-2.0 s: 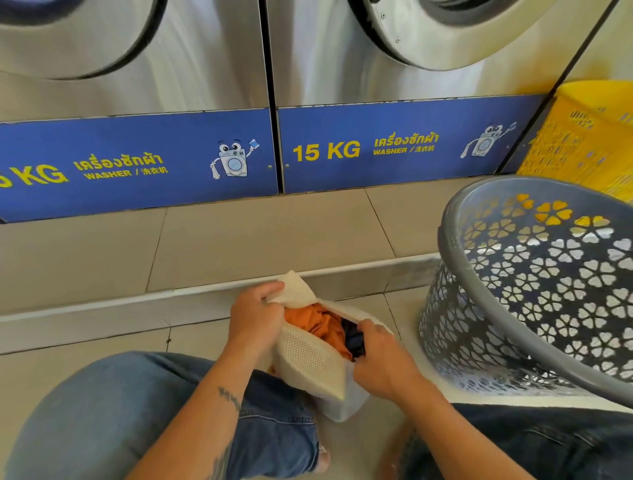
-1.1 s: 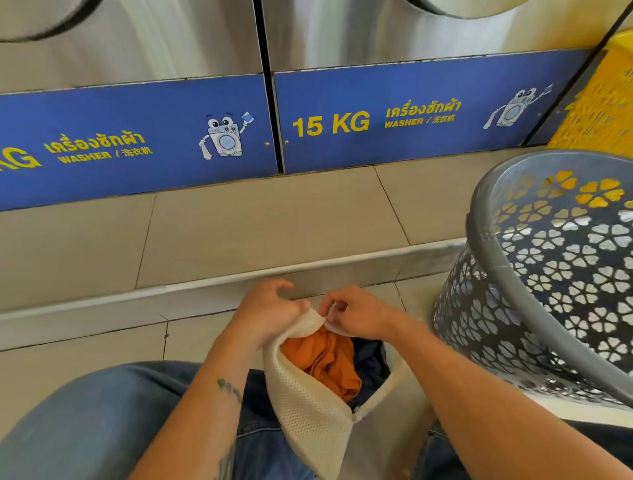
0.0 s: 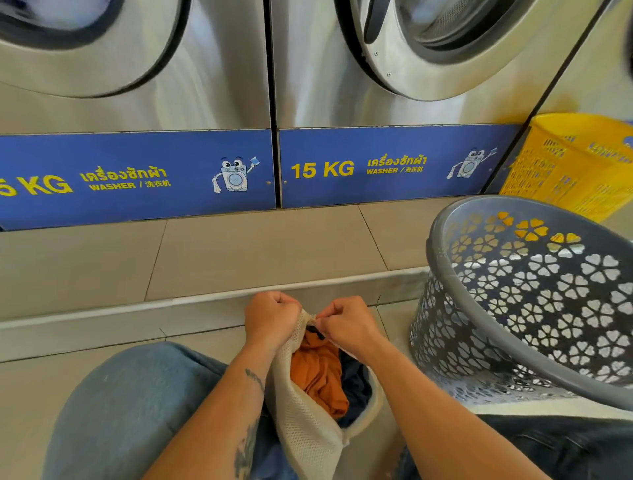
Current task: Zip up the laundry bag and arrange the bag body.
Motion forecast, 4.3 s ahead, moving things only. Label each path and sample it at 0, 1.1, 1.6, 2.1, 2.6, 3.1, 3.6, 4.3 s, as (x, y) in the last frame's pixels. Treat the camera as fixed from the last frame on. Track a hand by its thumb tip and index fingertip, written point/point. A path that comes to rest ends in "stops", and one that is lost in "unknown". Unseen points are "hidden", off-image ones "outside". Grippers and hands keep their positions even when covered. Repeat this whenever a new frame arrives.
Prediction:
cream mesh laundry bag with clothes: (318, 394) (322, 383) (305, 368) (307, 359) (309, 363) (302, 361) (306, 355) (298, 350)
left hand: (296, 305)/(303, 306) (322, 318)/(334, 300) (314, 330)/(321, 327) (320, 387)/(330, 393) (329, 384)/(346, 376) (325, 360)/(327, 375) (315, 354)/(320, 370) (318, 342)/(325, 354)
right hand: (319, 325)/(317, 326) (366, 351)/(362, 347) (354, 376)/(347, 371) (347, 382)/(344, 369) (338, 384)/(337, 380) (328, 394)/(326, 391) (326, 407)/(322, 401) (330, 367)/(325, 363)

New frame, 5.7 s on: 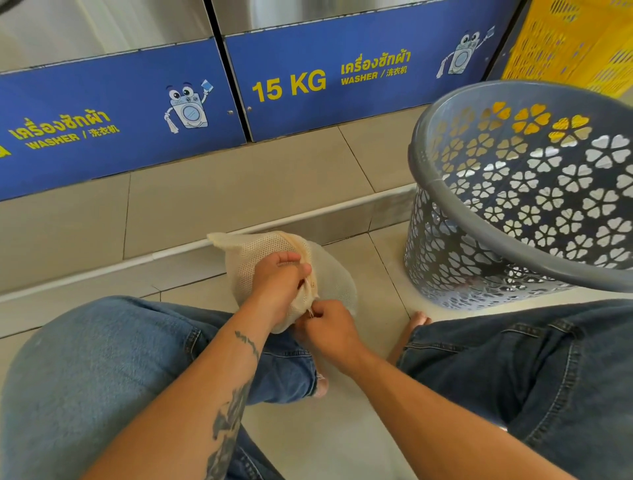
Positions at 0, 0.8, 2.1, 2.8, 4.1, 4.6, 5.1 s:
cream mesh laundry bag with clothes: (287, 277) (279, 280) (288, 279) (289, 282) (285, 281) (298, 299) (314, 306)
left hand: (307, 267)/(301, 256) (304, 273)/(301, 260) (300, 272)/(299, 261) (288, 286)/(292, 273) (294, 279)/(296, 257) (293, 257)/(305, 260) (307, 276)/(312, 242)
right hand: (305, 328)/(306, 335) (313, 299)/(306, 289) (315, 317)/(312, 294) (299, 316)/(301, 301) (324, 317)/(323, 325) (346, 289)/(348, 291) (349, 244)/(356, 238)

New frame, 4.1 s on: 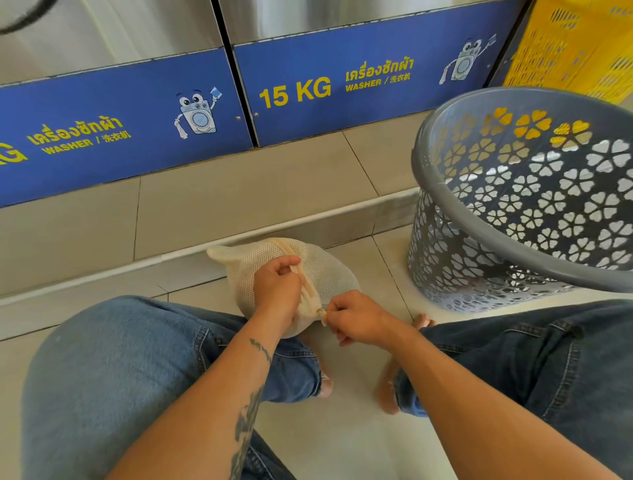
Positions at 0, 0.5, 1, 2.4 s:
cream mesh laundry bag with clothes: (291, 282) (303, 300) (319, 307) (293, 184)
left hand: (299, 280)/(302, 259) (299, 259)/(310, 262) (312, 278)/(317, 245) (247, 139)/(251, 129)
right hand: (329, 318)/(328, 325) (351, 291)/(352, 292) (353, 247)/(360, 241) (323, 144)/(359, 114)

